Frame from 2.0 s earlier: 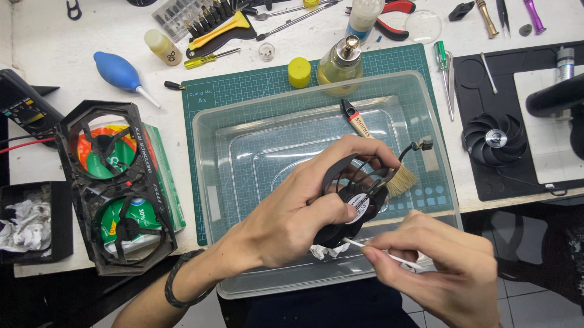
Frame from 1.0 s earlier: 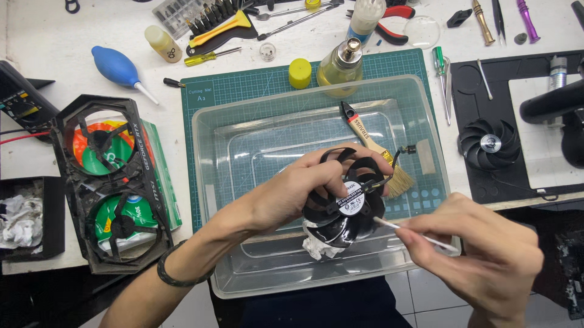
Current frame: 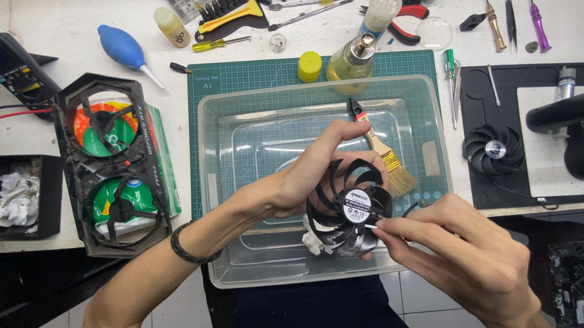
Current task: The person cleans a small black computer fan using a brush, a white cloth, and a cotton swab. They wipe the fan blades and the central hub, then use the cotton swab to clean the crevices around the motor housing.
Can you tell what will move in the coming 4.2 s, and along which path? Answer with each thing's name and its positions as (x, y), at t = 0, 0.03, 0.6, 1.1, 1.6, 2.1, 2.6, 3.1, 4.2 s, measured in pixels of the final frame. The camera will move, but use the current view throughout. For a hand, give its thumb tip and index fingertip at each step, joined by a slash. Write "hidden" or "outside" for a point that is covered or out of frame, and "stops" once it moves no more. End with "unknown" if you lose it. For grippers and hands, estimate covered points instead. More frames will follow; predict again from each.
small black computer fan with white label: (351, 206) (351, 206) (353, 211) (353, 213) (356, 204) (350, 187) (339, 180) (343, 182) (332, 192)
white cotton swab: (394, 232) (394, 232) (386, 255) (390, 262) (384, 245) (387, 237) (393, 221) (390, 228) (385, 211)
left hand: (367, 120)/(382, 189) (367, 120)/(381, 189) (378, 134)/(378, 196) (381, 136)/(381, 196) (378, 128)/(377, 179) (334, 140)/(359, 142) (314, 139)/(338, 134) (317, 140)/(343, 136) (335, 158)/(382, 155)
right hand: (379, 233)/(382, 222) (380, 232)/(382, 223) (381, 252)/(385, 241) (380, 253)/(388, 249) (372, 240)/(380, 238) (370, 223)/(380, 224) (375, 215)/(388, 215) (378, 212)/(390, 213) (376, 218)/(381, 208)

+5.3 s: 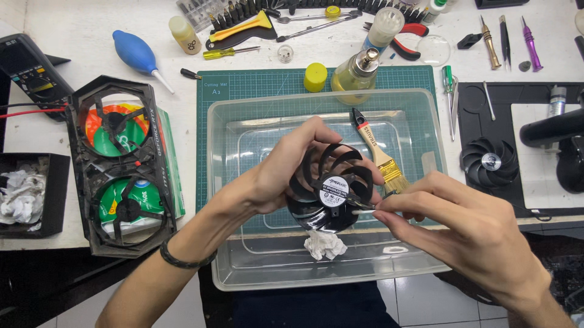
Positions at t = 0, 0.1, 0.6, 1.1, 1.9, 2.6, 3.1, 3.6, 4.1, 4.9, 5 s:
small black computer fan with white label: (331, 190) (331, 191) (334, 201) (326, 212) (330, 219) (326, 219) (323, 218) (321, 219) (327, 218) stops
white cotton swab: (379, 212) (376, 212) (378, 219) (373, 220) (362, 252) (351, 266) (353, 265) (356, 256) (346, 269) (357, 242) (369, 236)
left hand: (339, 134)/(382, 183) (339, 134)/(381, 181) (320, 149)/(358, 171) (314, 130)/(359, 187) (346, 167)/(329, 207) (348, 158)/(345, 201) (342, 152)/(350, 198) (345, 159)/(351, 203) (347, 155)/(355, 200) (353, 163)/(336, 207) (350, 160)/(328, 202)
right hand: (381, 223)/(382, 207) (381, 223)/(380, 205) (380, 228)/(385, 216) (373, 229)/(377, 213) (366, 260)/(355, 240) (345, 266)/(345, 264) (351, 264)/(353, 263) (357, 257)/(360, 254) (345, 257)/(351, 262) (367, 247)/(359, 230) (375, 244)/(372, 232)

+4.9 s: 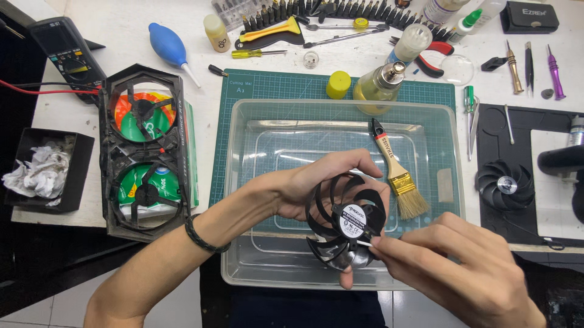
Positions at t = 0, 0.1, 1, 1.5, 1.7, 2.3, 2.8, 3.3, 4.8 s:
small black computer fan with white label: (348, 221) (345, 218) (363, 205) (331, 201) (328, 192) (338, 200) (333, 195) (333, 200) (355, 212)
white cotton swab: (379, 248) (391, 243) (382, 265) (346, 256) (373, 243) (361, 233) (365, 212) (351, 236) (373, 259)
left hand: (379, 169)/(359, 211) (376, 166)/(351, 205) (349, 114)/(395, 183) (293, 181)/(339, 140) (296, 170)/(343, 141) (309, 167)/(354, 151) (301, 161)/(348, 153) (298, 167)/(348, 160) (313, 200)/(373, 170)
right hand: (388, 254)/(382, 236) (396, 252)/(395, 239) (386, 255)/(388, 249) (342, 254)/(348, 250) (361, 246)/(365, 241) (353, 233)/(358, 225) (367, 216)/(363, 212) (348, 242)/(355, 233) (356, 256)/(363, 253)

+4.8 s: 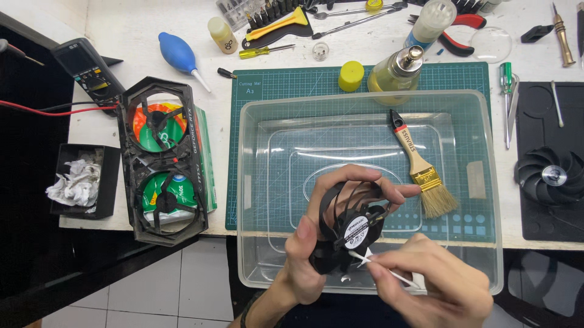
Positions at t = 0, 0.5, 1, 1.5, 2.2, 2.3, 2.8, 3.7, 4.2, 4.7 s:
small black computer fan with white label: (351, 229) (353, 243) (354, 264) (344, 304) outside outside (378, 315) (384, 247) (385, 258) (400, 266)
white cotton swab: (383, 271) (387, 279) (368, 314) outside outside outside outside (447, 295) (455, 302) (454, 313)
left hand: (301, 219)/(374, 178) (298, 244)/(374, 184) (289, 266)/(369, 198) (273, 319)/(353, 230) outside/(367, 255) (274, 314)/(369, 249) (308, 277)/(417, 234) (349, 184)/(435, 194) (350, 191)/(451, 191) (370, 202)/(473, 203)
right hand: (364, 267)/(372, 264) (365, 279)/(370, 271) (350, 294)/(352, 298) (358, 313)/(364, 313) outside (396, 326)/(409, 327) outside (433, 288)/(442, 287) (435, 289)/(447, 288) (432, 296)/(446, 296)

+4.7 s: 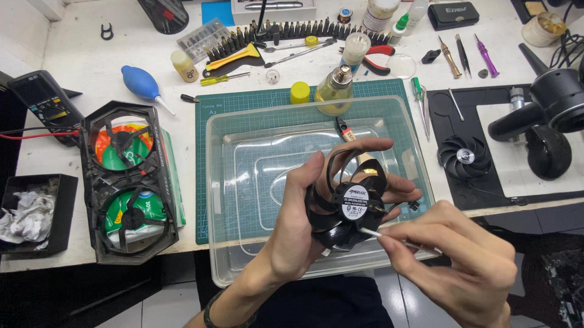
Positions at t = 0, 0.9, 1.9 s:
small black computer fan with white label: (349, 201) (364, 211) (361, 227)
white cotton swab: (398, 241) (380, 266) (379, 267)
left hand: (320, 150)/(391, 147) (337, 177)/(413, 143) (310, 269)/(376, 201)
right hand: (382, 233)/(390, 229) (369, 254)/(374, 251) (355, 256)/(359, 260)

